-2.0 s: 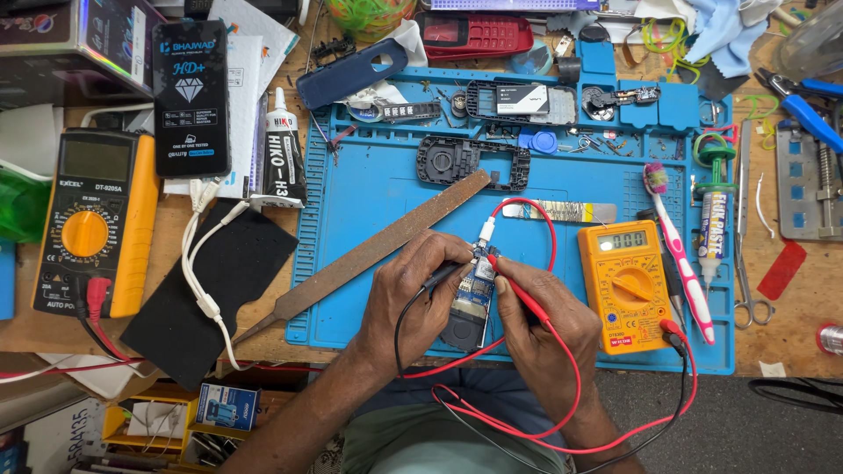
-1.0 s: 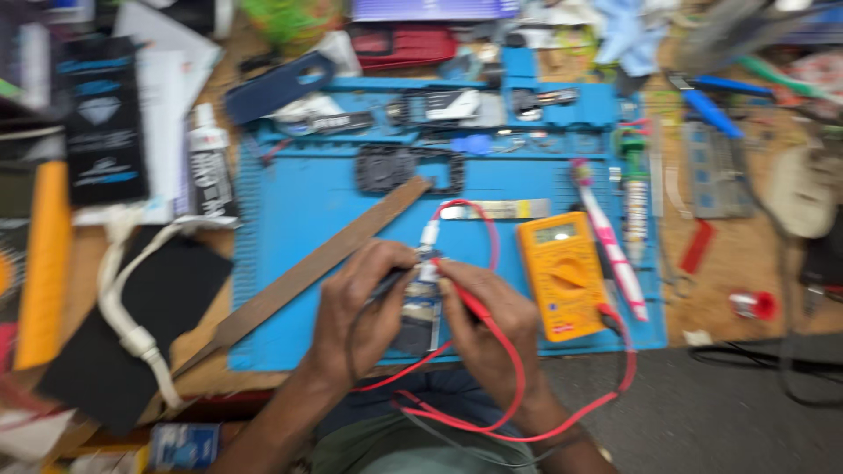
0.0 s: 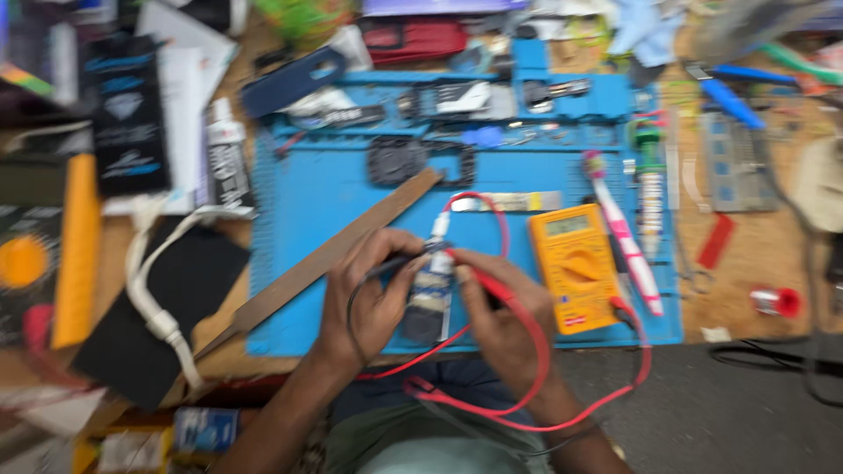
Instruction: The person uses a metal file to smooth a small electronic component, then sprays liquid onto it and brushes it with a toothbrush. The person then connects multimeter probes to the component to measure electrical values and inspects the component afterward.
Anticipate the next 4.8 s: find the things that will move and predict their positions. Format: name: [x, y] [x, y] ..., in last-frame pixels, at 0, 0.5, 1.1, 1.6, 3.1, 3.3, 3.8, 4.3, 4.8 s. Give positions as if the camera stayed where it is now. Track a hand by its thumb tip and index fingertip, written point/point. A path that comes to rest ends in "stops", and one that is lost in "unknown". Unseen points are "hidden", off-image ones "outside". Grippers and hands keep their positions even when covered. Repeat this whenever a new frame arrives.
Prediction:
black multimeter probe: [393, 265] [379, 254] [379, 257] [371, 258] [400, 267] stops

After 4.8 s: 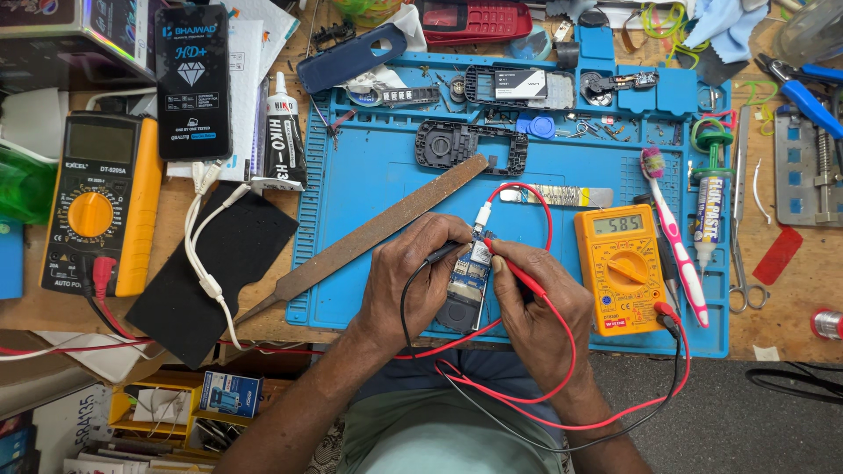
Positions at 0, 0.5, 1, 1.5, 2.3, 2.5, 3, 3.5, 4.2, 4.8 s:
black multimeter probe: [443, 250] [442, 253] [442, 252] [439, 251] [421, 244] [420, 244] [417, 246] [413, 245] [436, 249] [437, 251]
left hand: [466, 248]/[466, 238] [467, 251]/[467, 241] [466, 250]/[465, 239] [464, 248]/[464, 239] [457, 249]/[452, 240] [456, 249]/[453, 242] [450, 250]/[451, 241] [448, 252]/[447, 242] [460, 249]/[460, 236] [462, 249]/[464, 237]

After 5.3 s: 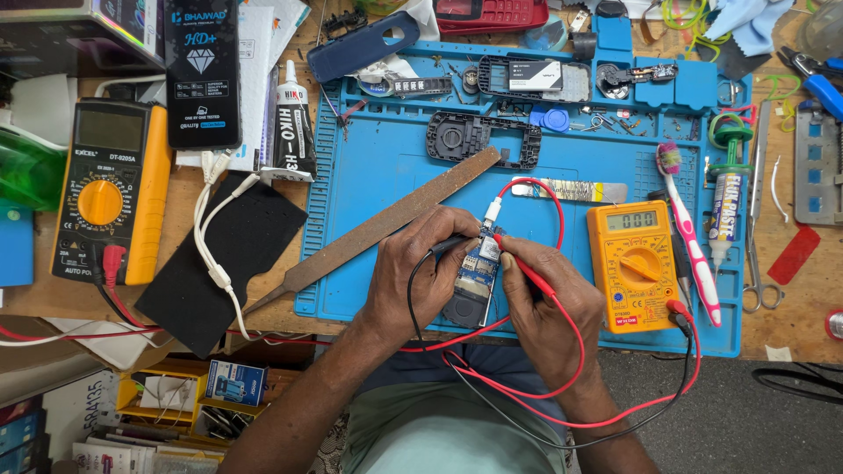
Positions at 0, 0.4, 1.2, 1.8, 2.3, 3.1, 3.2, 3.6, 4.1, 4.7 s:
red multimeter probe: [527, 270] [530, 272] [530, 281] [516, 278] [520, 272] [572, 322] [591, 324] [571, 322] [553, 322] [621, 332]
black multimeter probe: [448, 244] [451, 248] [453, 255] [413, 279] [413, 292] [476, 281] [489, 284] [442, 269] [430, 270] [459, 266]
left hand: [473, 241]/[475, 230] [472, 243]/[474, 233] [471, 247]/[474, 234] [472, 234]/[470, 218] [473, 236]/[469, 213] [467, 252]/[470, 239] [468, 254]/[470, 239] [461, 245]/[462, 236] [463, 245]/[464, 238] [452, 247]/[451, 239]
right hand: [504, 258]/[507, 240] [502, 259]/[505, 240] [505, 262]/[508, 244] [511, 238]/[512, 218] [511, 236]/[514, 218] [498, 264]/[503, 250] [497, 266]/[503, 252] [516, 264]/[513, 248] [517, 265]/[514, 248] [508, 269]/[505, 254]

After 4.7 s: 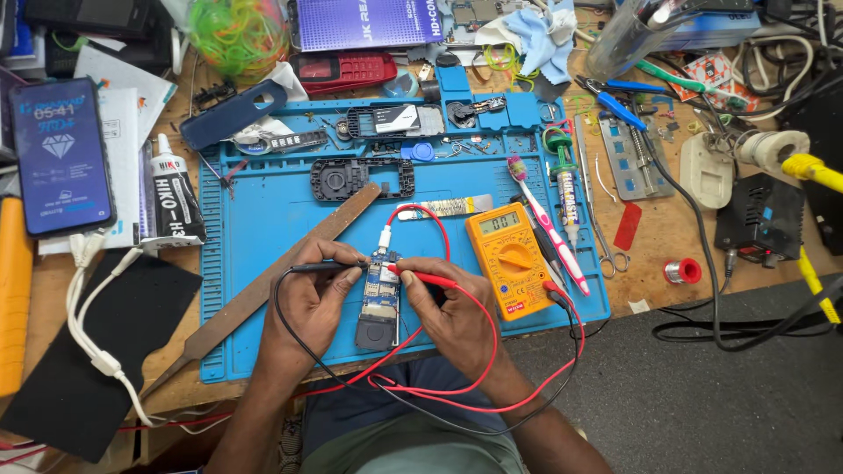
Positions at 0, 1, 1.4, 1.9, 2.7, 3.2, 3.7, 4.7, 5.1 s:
phone circuit board: [379, 300] [379, 300] [412, 290] [448, 383] [483, 456] [385, 397] [447, 375] [426, 378] [400, 311]
red multimeter probe: [427, 278] outside outside outside hidden hidden hidden hidden hidden
black multimeter probe: [323, 267] outside outside outside hidden hidden hidden hidden hidden
red charging cable with white plug: [443, 230] [443, 230] [443, 230] [443, 230] outside [491, 472] hidden hidden hidden
left hand: [354, 270]/[352, 262] [384, 353]/[368, 322] [421, 307]/[394, 283] [454, 404]/[444, 371] [466, 472]/[477, 457] [388, 362]/[388, 338] [419, 365]/[433, 332] [391, 369]/[400, 322] [387, 307]/[380, 253]
right hand: [406, 277]/[402, 265] [461, 450]/[452, 438] [524, 402]/[515, 369] [549, 393]/[572, 363] outside/[533, 471] [606, 451]/[596, 424] [464, 429]/[495, 382] [446, 445]/[474, 374] [503, 340]/[561, 282]

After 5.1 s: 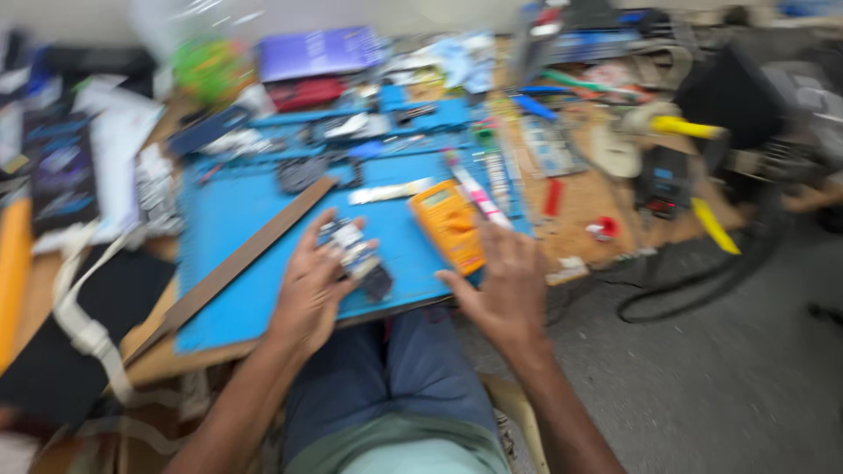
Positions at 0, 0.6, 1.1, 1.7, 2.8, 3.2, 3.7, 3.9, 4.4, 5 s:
phone circuit board: [354, 258] [357, 257] [370, 258] [387, 276] [363, 266] [362, 266] [362, 265] [362, 264] [357, 262] [353, 261]
small yellow multimeter: [449, 226] [562, 227] [558, 198] stops
left hand: [339, 246]/[334, 210] [350, 250]/[335, 204] [356, 248]/[349, 200] [361, 291]/[375, 255] [341, 285]/[349, 264] [342, 276]/[349, 263] [346, 278]/[350, 262] [350, 277]/[352, 261] [339, 270]/[342, 250] [349, 269]/[340, 249]
right hand: [445, 275]/[483, 215] [552, 258]/[601, 215] [418, 274]/[424, 234] [400, 267]/[397, 232] [382, 266]/[377, 246] [381, 260]/[377, 242] stops

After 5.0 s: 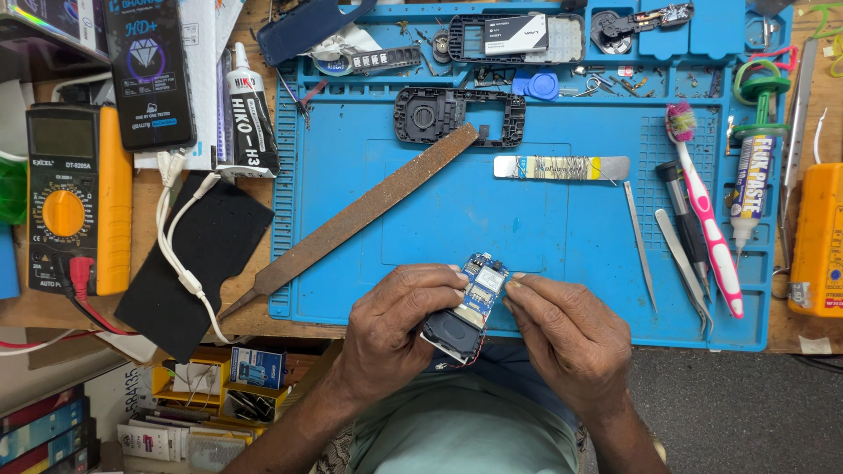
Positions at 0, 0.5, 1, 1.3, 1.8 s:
left hand: [463, 317]/[458, 297] [461, 323]/[459, 310] [458, 321]/[458, 305] [459, 316]/[455, 290] [452, 300]/[464, 264]
right hand: [508, 305]/[512, 287] [549, 444]/[575, 419] outside/[642, 464] [632, 318]/[692, 287] [600, 311]/[633, 281]

